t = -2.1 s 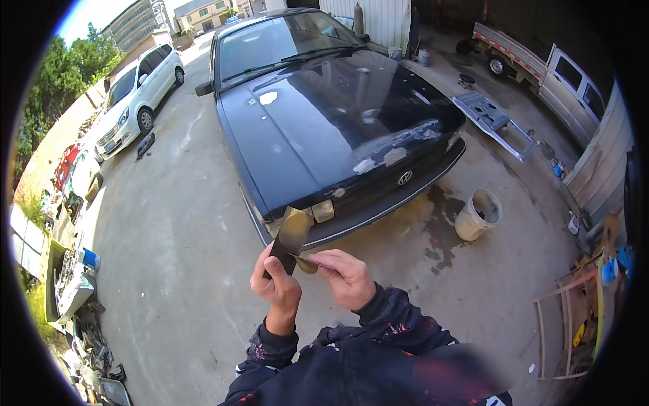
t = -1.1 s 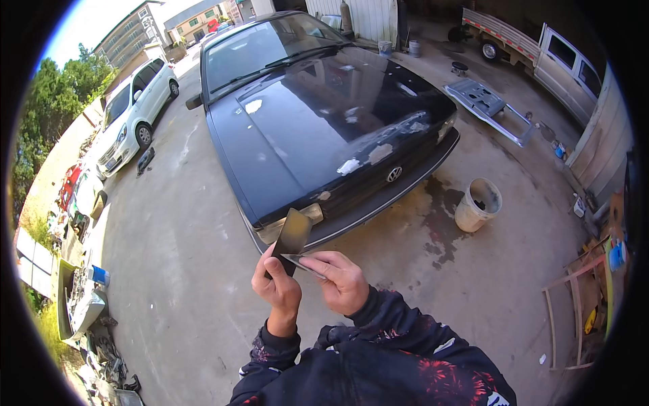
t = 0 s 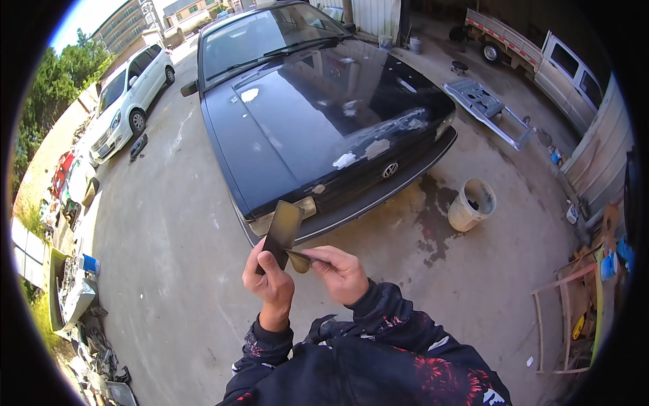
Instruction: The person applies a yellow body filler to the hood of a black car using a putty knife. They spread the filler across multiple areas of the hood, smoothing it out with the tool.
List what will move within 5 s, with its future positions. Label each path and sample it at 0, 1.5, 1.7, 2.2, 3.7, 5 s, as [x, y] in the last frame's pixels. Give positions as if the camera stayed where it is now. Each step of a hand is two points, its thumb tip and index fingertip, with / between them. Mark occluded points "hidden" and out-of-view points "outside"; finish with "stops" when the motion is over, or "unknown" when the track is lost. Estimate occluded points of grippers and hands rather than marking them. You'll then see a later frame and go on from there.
dark metal putty scraper with yellow filler: [281, 233] [289, 248] [304, 253] [281, 255] [290, 256] [334, 234]
mottled gray metal putty scraper: [308, 258] [336, 246] [310, 242] [340, 204] [323, 260] [350, 222]
left hand: [262, 250]/[268, 236] [267, 253]/[279, 243] [289, 260]/[292, 248] [251, 266]/[267, 253] [263, 245]/[284, 247] [313, 222]/[332, 225]
right hand: [316, 259]/[307, 243] [342, 248]/[333, 232] [323, 254]/[313, 240] [361, 204]/[348, 184] [326, 238]/[319, 234] [348, 213]/[336, 215]

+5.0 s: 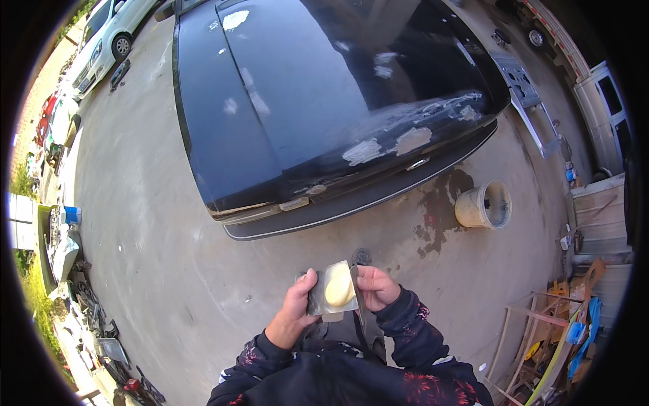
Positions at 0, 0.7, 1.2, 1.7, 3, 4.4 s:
dark metal putty scraper with yellow filler: [332, 289] [318, 224] [316, 225] [281, 221] [291, 226] [292, 225]
mottled gray metal putty scraper: [358, 292] [351, 235] [333, 239] [331, 215] [315, 200] [328, 191]
left hand: [304, 268]/[330, 269] [294, 225]/[311, 218] [294, 233]/[309, 220] [262, 235]/[274, 216] [272, 233]/[286, 224] [271, 230]/[286, 219]
right hand: [358, 278]/[339, 273] [350, 239]/[350, 232] [328, 247]/[321, 242] [335, 222]/[324, 215] [317, 206]/[302, 200] [327, 197]/[315, 193]

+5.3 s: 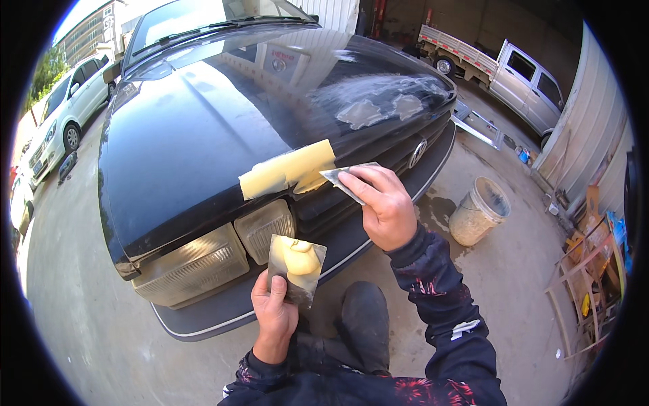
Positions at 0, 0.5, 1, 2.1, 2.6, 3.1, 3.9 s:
dark metal putty scraper with yellow filler: [294, 270] [294, 278] [289, 276] [270, 279] [267, 280] [272, 281] [276, 282]
mottled gray metal putty scraper: [352, 181] [319, 174] [348, 205] [271, 164] [296, 196] [309, 157] [339, 200]
left hand: [277, 276]/[281, 260] [277, 283]/[282, 270] [273, 282]/[277, 269] [241, 290]/[254, 277] [241, 290]/[251, 275] [245, 288]/[256, 274] [251, 289]/[262, 275]
right hand: [365, 195]/[346, 176] [334, 193]/[305, 178] [359, 226]/[337, 204] [297, 165]/[269, 156] [298, 217]/[271, 200] [334, 157]/[306, 147] [339, 218]/[319, 202]

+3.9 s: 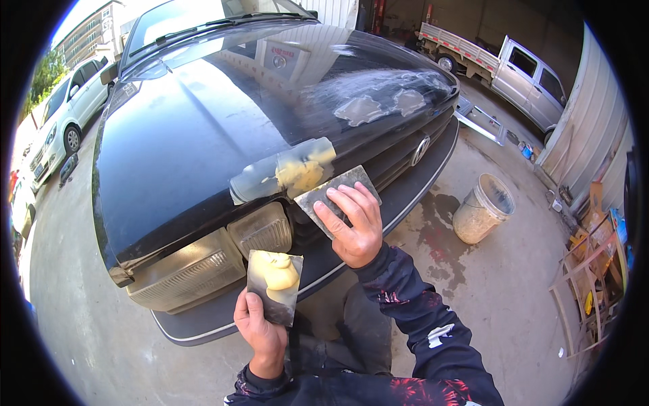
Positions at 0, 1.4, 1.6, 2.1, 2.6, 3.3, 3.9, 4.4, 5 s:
dark metal putty scraper with yellow filler: [273, 287] [278, 286] [277, 284] [282, 285] [279, 286] [303, 260] [384, 219] [345, 224] [358, 244]
mottled gray metal putty scraper: [338, 201] [318, 177] [317, 195] [310, 154] [323, 201] [375, 237] [407, 237] [362, 83] [327, 96]
left hand: [247, 294]/[259, 279] [251, 292]/[261, 278] [252, 291]/[262, 277] [253, 291]/[264, 279] [253, 293]/[263, 279] [277, 264]/[288, 250] [368, 236]/[367, 221] [321, 234]/[324, 225] [332, 245]/[335, 241]
right hand: [338, 220]/[316, 204] [325, 204]/[298, 183] [320, 219]/[297, 204] [333, 174]/[300, 155] [325, 224]/[304, 209] [388, 254]/[379, 235] [413, 258]/[401, 238] [381, 87]/[363, 80] [346, 98]/[324, 97]

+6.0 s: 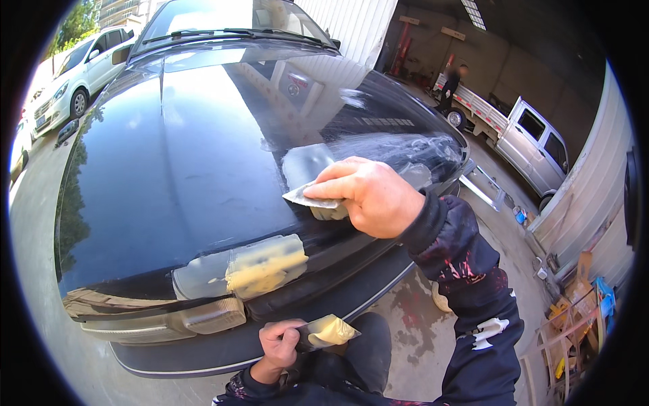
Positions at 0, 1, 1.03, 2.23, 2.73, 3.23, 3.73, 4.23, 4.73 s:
dark metal putty scraper with yellow filler: [327, 334] [323, 334] [322, 335] [322, 328] [319, 331] [318, 327] [318, 332] [313, 327] [324, 322]
mottled gray metal putty scraper: [315, 195] [373, 217] [377, 221] [377, 145] [386, 195] [340, 140] [394, 219] [374, 140] [413, 212]
left hand: [294, 329]/[302, 323] [288, 328]/[298, 324] [288, 328]/[298, 324] [291, 322]/[301, 318] [287, 325]/[297, 323] [285, 320]/[296, 318] [286, 324]/[296, 323] [283, 320]/[292, 321] [293, 317]/[302, 315]
right hand: [343, 198]/[312, 192] [398, 226]/[366, 213] [401, 231]/[369, 219] [391, 150]/[370, 142] [406, 200]/[382, 188] [361, 145]/[338, 138] [413, 228]/[388, 216] [389, 146]/[373, 138] [425, 223]/[409, 207]

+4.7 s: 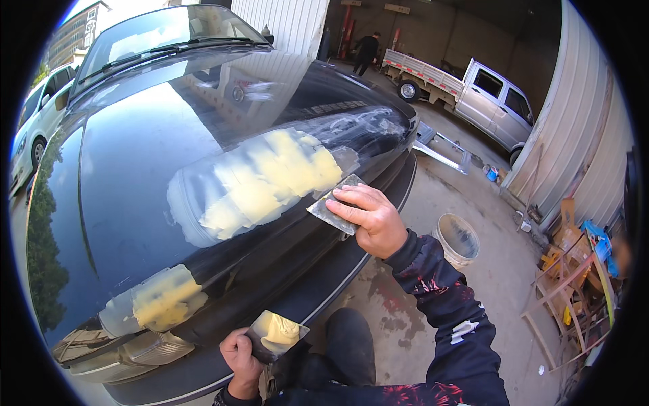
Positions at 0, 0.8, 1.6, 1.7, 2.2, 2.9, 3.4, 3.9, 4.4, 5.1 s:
dark metal putty scraper with yellow filler: [274, 336] [329, 276] [310, 289] [314, 291] [322, 298] [320, 298] [318, 294] [314, 281] [306, 285] [319, 294]
mottled gray metal putty scraper: [340, 204] [389, 269] [310, 123] [307, 122] [361, 185] [339, 178] [276, 132] [344, 201] [351, 213] [322, 201]
left hand: [239, 337]/[253, 331] [297, 279]/[307, 268] [281, 301]/[284, 290] [283, 305]/[286, 293] [290, 307]/[292, 297] [289, 305]/[294, 296] [287, 302]/[293, 293] [289, 292]/[293, 277] [284, 299]/[286, 281] [293, 304]/[297, 291]
right hand: [358, 214]/[331, 201] [387, 289]/[374, 278] [325, 124]/[308, 119] [321, 127]/[302, 123] [377, 188]/[355, 181] [364, 184]/[332, 178] [300, 133]/[278, 129] [365, 212]/[337, 199] [372, 212]/[345, 204] [341, 211]/[312, 201]

